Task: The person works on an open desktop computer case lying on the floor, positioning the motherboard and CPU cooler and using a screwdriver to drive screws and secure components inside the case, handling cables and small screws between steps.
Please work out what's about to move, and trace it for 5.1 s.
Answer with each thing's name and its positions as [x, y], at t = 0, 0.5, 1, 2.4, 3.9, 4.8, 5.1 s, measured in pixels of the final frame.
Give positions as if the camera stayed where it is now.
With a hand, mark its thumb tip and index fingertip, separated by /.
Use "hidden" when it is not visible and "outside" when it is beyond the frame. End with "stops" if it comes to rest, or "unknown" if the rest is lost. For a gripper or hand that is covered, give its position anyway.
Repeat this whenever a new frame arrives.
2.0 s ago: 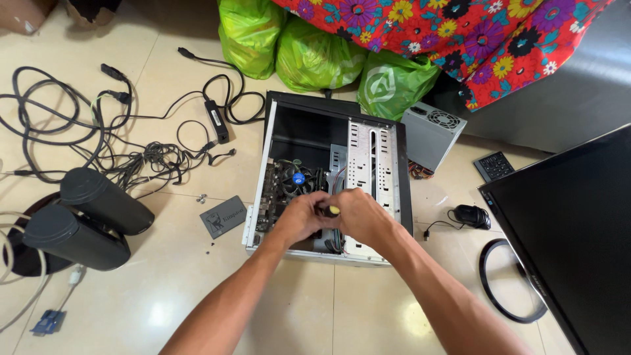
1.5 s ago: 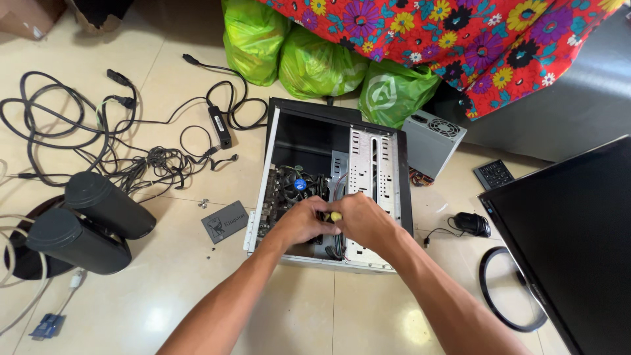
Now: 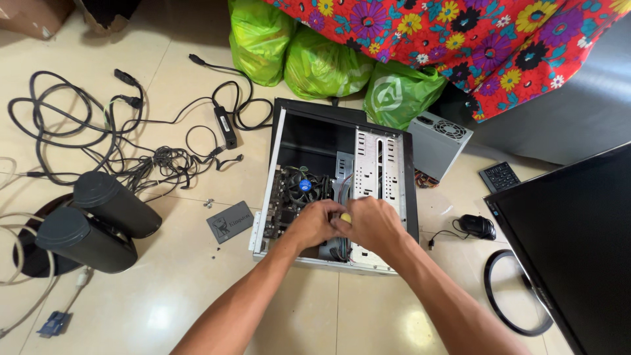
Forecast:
yellow and black screwdriver: [342, 217] [334, 219] [343, 217] [332, 227] hidden hidden hidden
left hand: [347, 234]/[346, 213] [348, 235]/[343, 219] [344, 237]/[343, 218] [319, 234]/[317, 217] [334, 226]/[339, 216] [329, 195]/[334, 185] [335, 162]/[335, 152]
right hand: [337, 221]/[352, 220] [339, 218]/[355, 215] [344, 225]/[347, 214] [335, 228]/[346, 219] [384, 210]/[389, 193] [382, 212]/[389, 195] [378, 211]/[387, 191]

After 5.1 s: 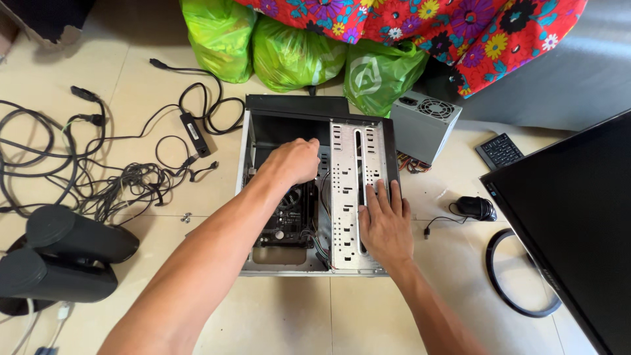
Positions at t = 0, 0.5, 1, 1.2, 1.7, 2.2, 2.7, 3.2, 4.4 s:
left hand: [311, 161]/[312, 150] [303, 161]/[314, 152] [319, 158]/[321, 152] [321, 167]/[327, 154] [320, 150]/[318, 148] [318, 151]/[324, 147] [325, 152]/[328, 148] [316, 159]/[318, 161] [260, 149]/[257, 149]
right hand: [362, 208]/[371, 186] [342, 219]/[363, 183] [342, 198]/[346, 167] [345, 199]/[346, 168] [338, 184]/[345, 153] stops

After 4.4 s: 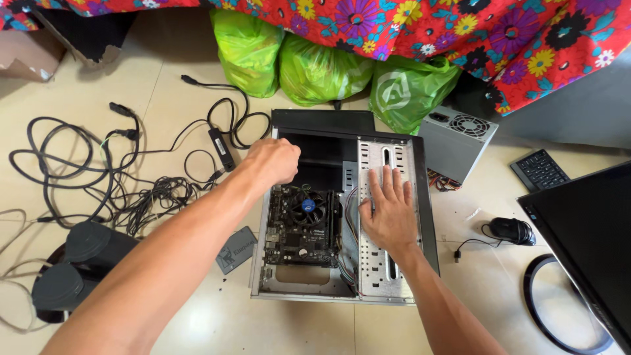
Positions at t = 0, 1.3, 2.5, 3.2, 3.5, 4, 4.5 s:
left hand: [288, 166]/[285, 167] [294, 167]/[288, 174] [301, 171]/[289, 167] [298, 172]/[289, 166] [298, 173]/[287, 170] [297, 170]/[300, 172] [288, 174]/[294, 175]
right hand: [368, 200]/[374, 170] [368, 201]/[374, 170] [349, 187]/[362, 159] stops

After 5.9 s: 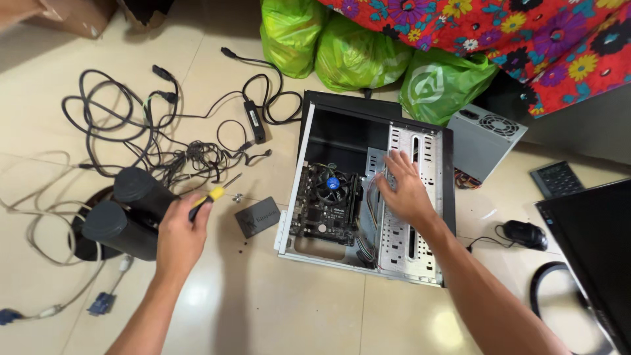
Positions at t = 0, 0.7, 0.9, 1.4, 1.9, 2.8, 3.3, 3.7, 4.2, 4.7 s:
yellow and black screwdriver: [211, 196] [221, 223] [223, 229] stops
bundle of internal case wires: [370, 217] [370, 217] [370, 217] [373, 213] [372, 215] [358, 212] [366, 199] [368, 196] [369, 187] [377, 207]
left hand: [209, 204]/[199, 193] [242, 222]/[234, 210] [329, 245]/[343, 232] [366, 263]/[371, 256] [366, 262]/[367, 256] [344, 222]/[342, 224] [360, 246]/[366, 238] [370, 247]/[374, 249] [373, 201]/[364, 198] [379, 203]/[375, 206]
right hand: [377, 176]/[385, 154] [387, 208]/[392, 184] [386, 207]/[392, 183] [387, 207]/[392, 184] [387, 208]/[393, 184] stops

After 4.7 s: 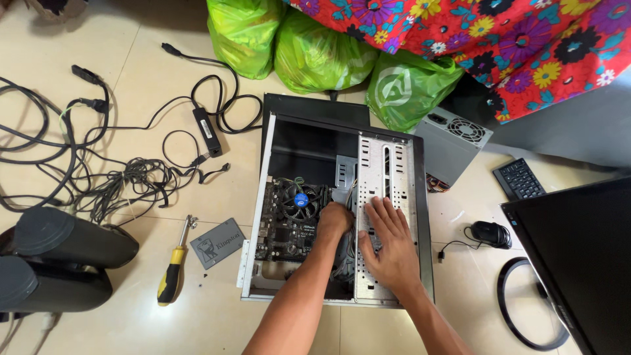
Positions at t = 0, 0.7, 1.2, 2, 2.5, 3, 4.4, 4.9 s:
bundle of internal case wires: [349, 219] [350, 195] [359, 191] [362, 229] [346, 273] [342, 274] [343, 280] [336, 278]
left hand: [351, 213]/[347, 215] [341, 204]/[343, 208] [348, 194]/[349, 195] [370, 204]/[361, 200] [349, 258]/[348, 262] [355, 253]/[356, 256] [354, 270]/[351, 269] [317, 267]/[316, 266]

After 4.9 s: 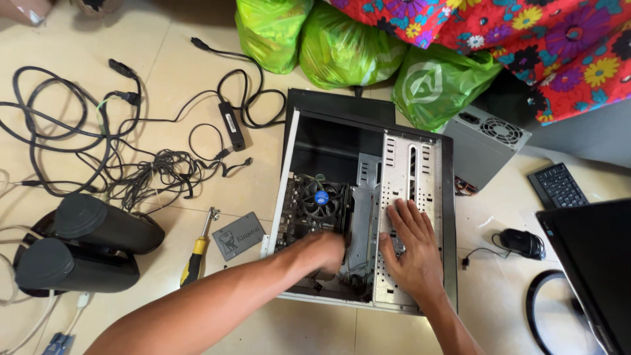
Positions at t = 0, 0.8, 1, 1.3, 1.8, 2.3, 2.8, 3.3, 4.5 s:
bundle of internal case wires: [352, 277] [353, 293] [352, 281] [348, 293] [347, 276] [339, 270] [347, 275] [352, 282] [351, 285]
left hand: [333, 265]/[332, 263] [369, 291]/[371, 290] [346, 268]/[349, 272] [362, 299]/[366, 296] [350, 265]/[347, 266] [340, 235]/[343, 240] [338, 274]/[334, 267] [356, 283]/[355, 276] [281, 211]/[276, 228]
right hand: [384, 233]/[392, 206] [385, 234]/[392, 206] [384, 233]/[392, 205] [384, 233]/[392, 206] [384, 233]/[392, 207] [358, 266]/[358, 243] [363, 280]/[359, 281] [377, 265]/[376, 256] [378, 257]/[381, 256]

